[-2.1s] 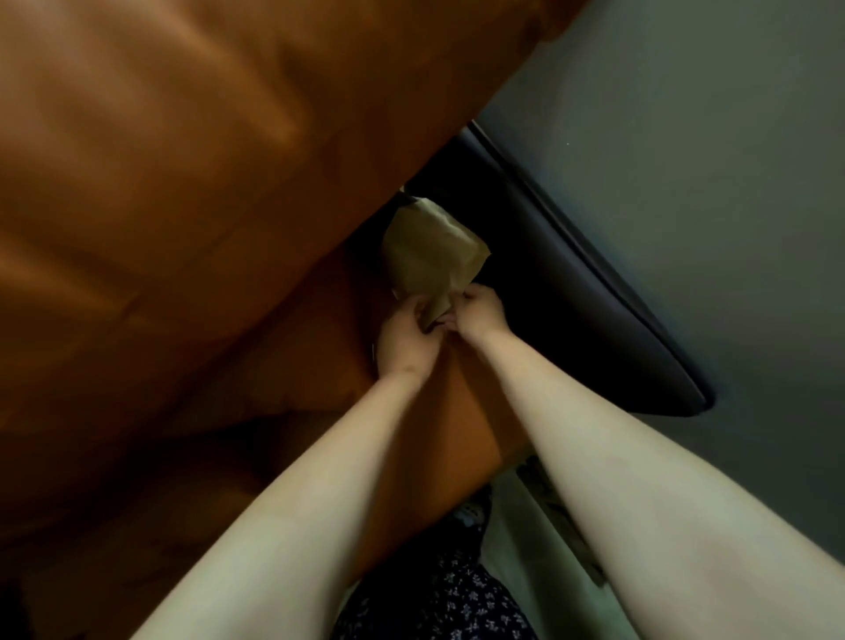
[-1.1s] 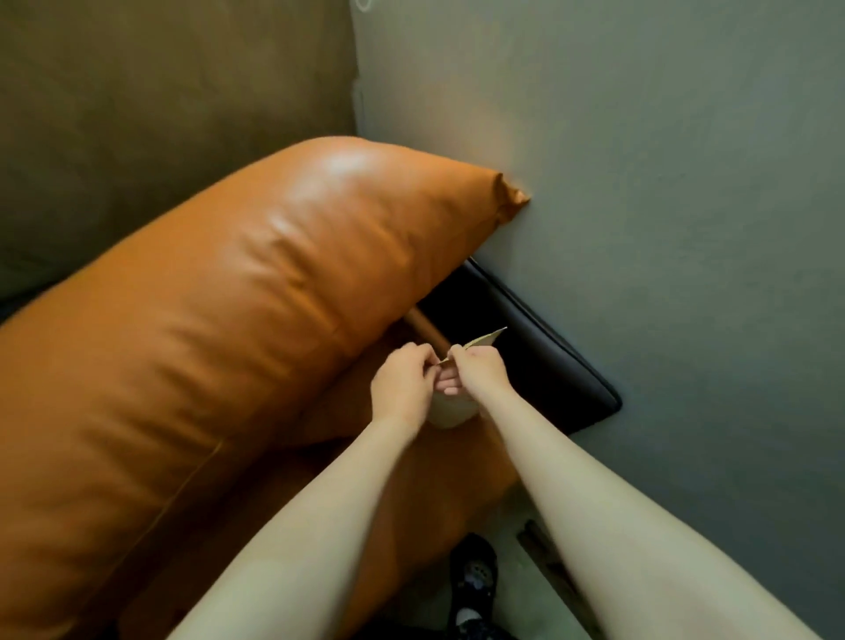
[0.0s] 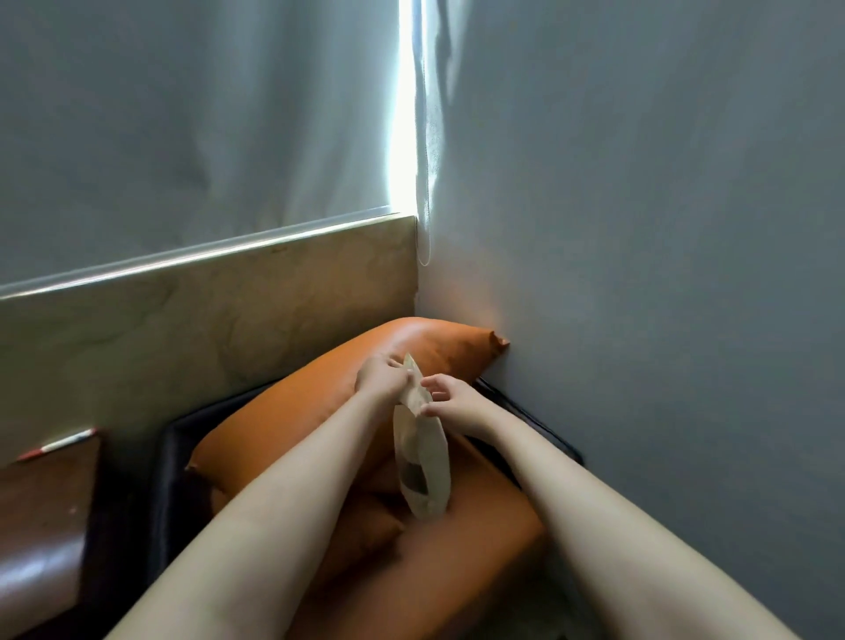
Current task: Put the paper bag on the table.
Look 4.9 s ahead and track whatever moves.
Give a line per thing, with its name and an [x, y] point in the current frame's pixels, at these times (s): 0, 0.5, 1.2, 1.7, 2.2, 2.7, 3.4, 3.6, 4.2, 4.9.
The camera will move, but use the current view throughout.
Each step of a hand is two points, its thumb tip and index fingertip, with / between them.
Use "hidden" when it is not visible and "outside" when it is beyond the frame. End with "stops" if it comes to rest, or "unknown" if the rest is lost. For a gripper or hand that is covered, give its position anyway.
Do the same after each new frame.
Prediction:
brown paper bag: [421, 446] [299, 459] outside outside outside outside outside outside outside outside
left hand: [409, 371]/[409, 373] [289, 389]/[285, 387] outside outside outside outside outside outside outside outside
right hand: [417, 414]/[418, 387] [299, 401]/[293, 401] outside outside outside outside outside outside outside outside

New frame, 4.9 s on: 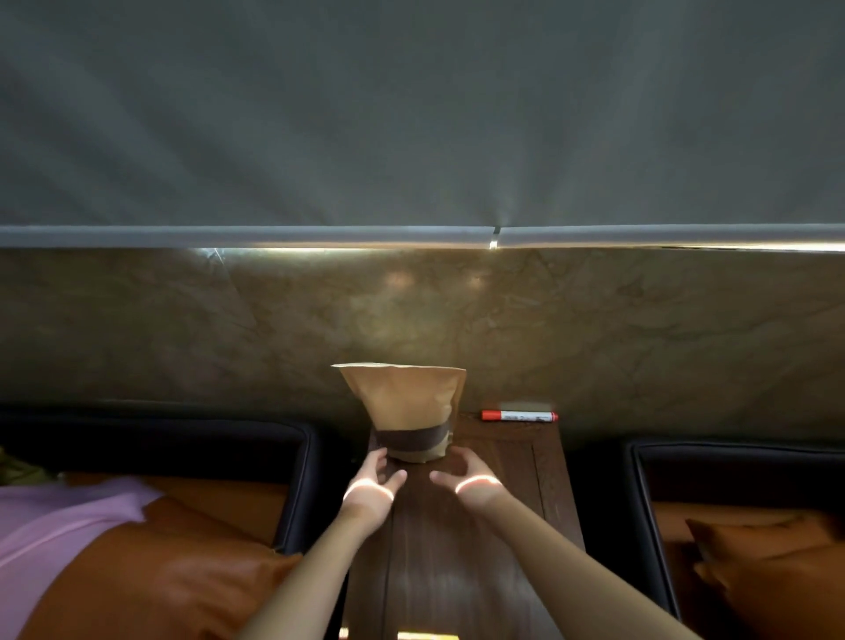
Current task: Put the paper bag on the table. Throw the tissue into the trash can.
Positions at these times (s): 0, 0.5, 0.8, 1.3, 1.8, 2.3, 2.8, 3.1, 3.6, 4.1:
left hand: [402, 478]/[386, 454] [418, 511]/[400, 464] [415, 493]/[395, 458] [414, 486]/[397, 448] [404, 620]/[399, 553] outside outside outside outside outside
right hand: [429, 476]/[449, 450] [423, 509]/[423, 467] [423, 498]/[426, 476] [422, 486]/[424, 448] [404, 633]/[404, 582] outside outside outside outside outside

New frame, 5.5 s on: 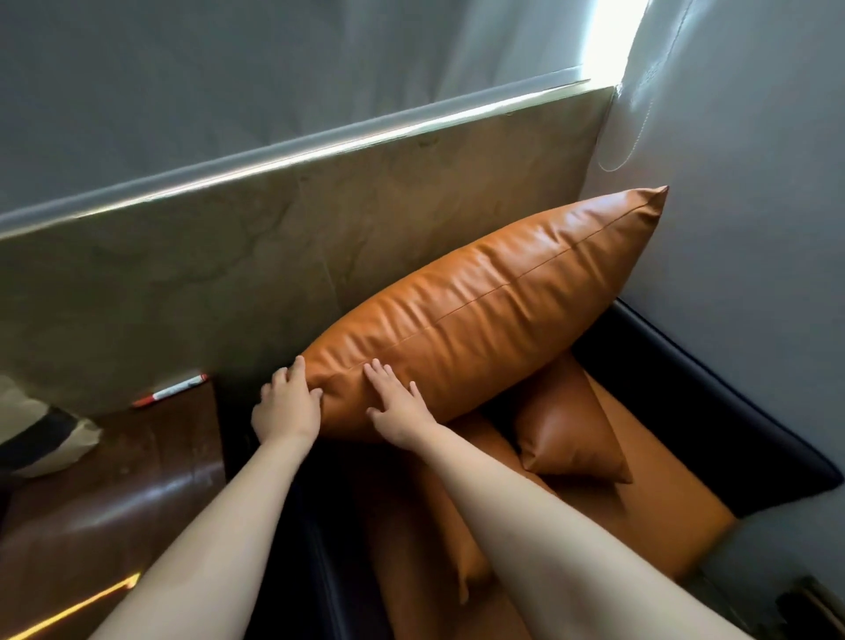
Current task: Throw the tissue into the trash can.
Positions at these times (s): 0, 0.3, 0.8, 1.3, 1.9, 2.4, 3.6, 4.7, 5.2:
left hand: [317, 383]/[294, 354] [297, 358]/[277, 332] [314, 390]/[288, 351] [376, 507]/[355, 454] outside outside outside unknown
right hand: [372, 409]/[368, 362] [353, 383]/[347, 341] [366, 413]/[361, 365] [423, 523]/[419, 459] outside outside outside unknown

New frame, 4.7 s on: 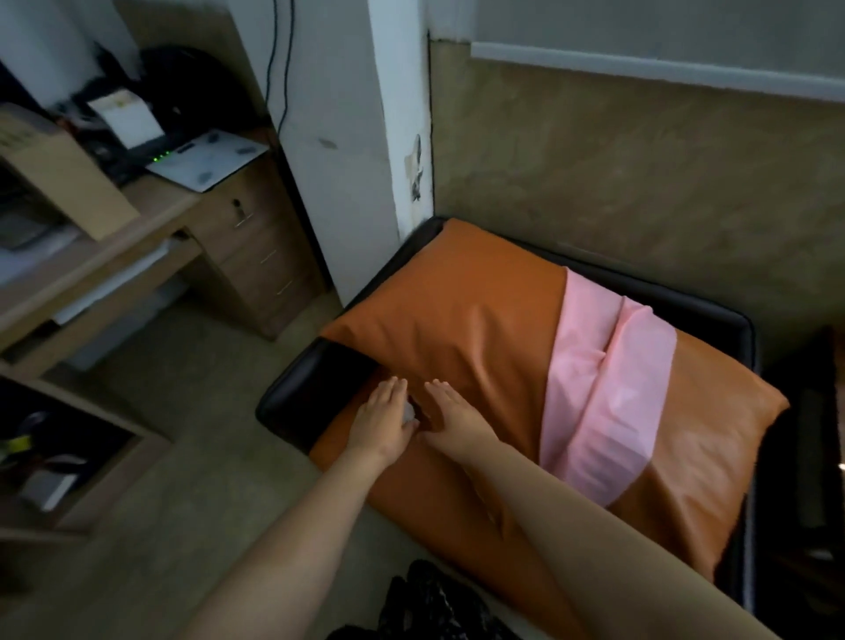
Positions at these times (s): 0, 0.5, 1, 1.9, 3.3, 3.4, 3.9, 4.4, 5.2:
crumpled white tissue: [409, 413] [409, 413] [409, 413] [390, 447] outside outside outside outside [725, 621]
left hand: [414, 413]/[401, 372] [379, 434]/[374, 397] [369, 424]/[376, 393] [382, 429]/[385, 430] outside outside outside outside outside
right hand: [418, 428]/[427, 377] [394, 463]/[411, 411] [376, 429]/[399, 402] [398, 444]/[396, 437] outside outside outside outside outside

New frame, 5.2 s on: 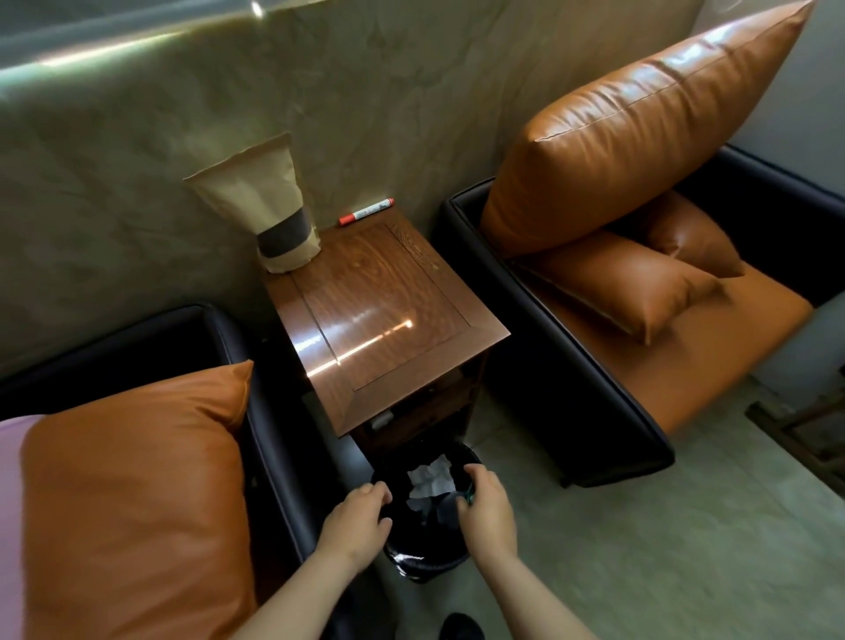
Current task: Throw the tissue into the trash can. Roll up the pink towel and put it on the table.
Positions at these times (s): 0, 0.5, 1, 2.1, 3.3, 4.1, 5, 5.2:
pink towel: [11, 528] [11, 528] [11, 528] [11, 528] [11, 528] [17, 616] outside outside
left hand: [393, 509]/[392, 491] [374, 532]/[378, 509] outside/[269, 613] outside outside outside outside outside
right hand: [462, 492]/[463, 464] [457, 514]/[454, 475] outside/[367, 624] outside outside outside/[1, 515] outside outside

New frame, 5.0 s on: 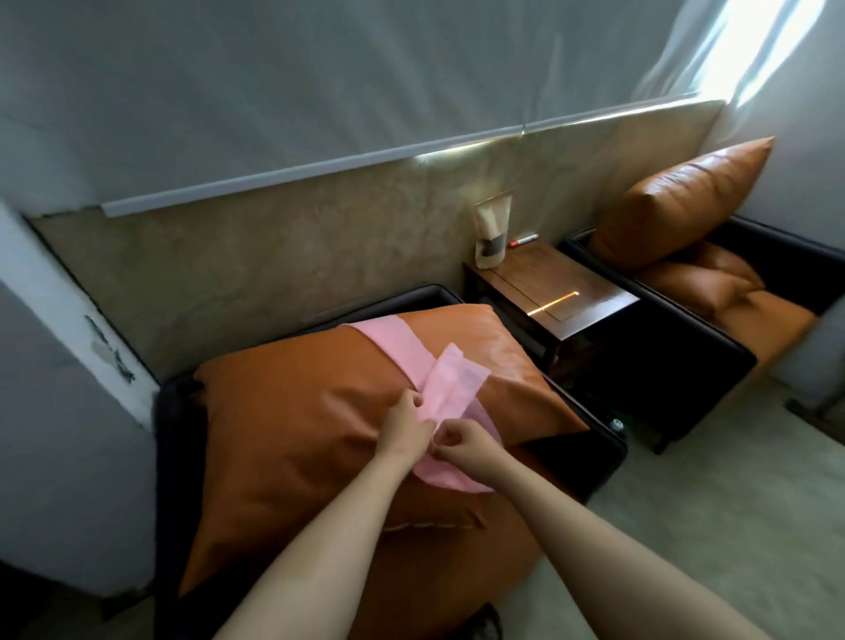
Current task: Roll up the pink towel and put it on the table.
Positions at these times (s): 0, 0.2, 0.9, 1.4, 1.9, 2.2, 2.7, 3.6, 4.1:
pink towel: [452, 402] [460, 469] [503, 453] [517, 425] [545, 403] [533, 403] [534, 400] [619, 349] [647, 385]
left hand: [429, 416]/[421, 400] [429, 431]/[433, 427] [488, 390]/[498, 393] [502, 331]/[487, 339] [511, 324]/[537, 336] [483, 314]/[502, 319] [475, 291]/[476, 293] [520, 184]/[512, 198] [479, 223]/[557, 235]
right hand: [431, 447]/[431, 452] [444, 464]/[437, 461] [491, 378]/[477, 393] [527, 344]/[506, 338] [570, 324]/[575, 321] [564, 305]/[562, 295] [560, 289]/[555, 281] [689, 195]/[683, 199] [737, 222]/[754, 222]

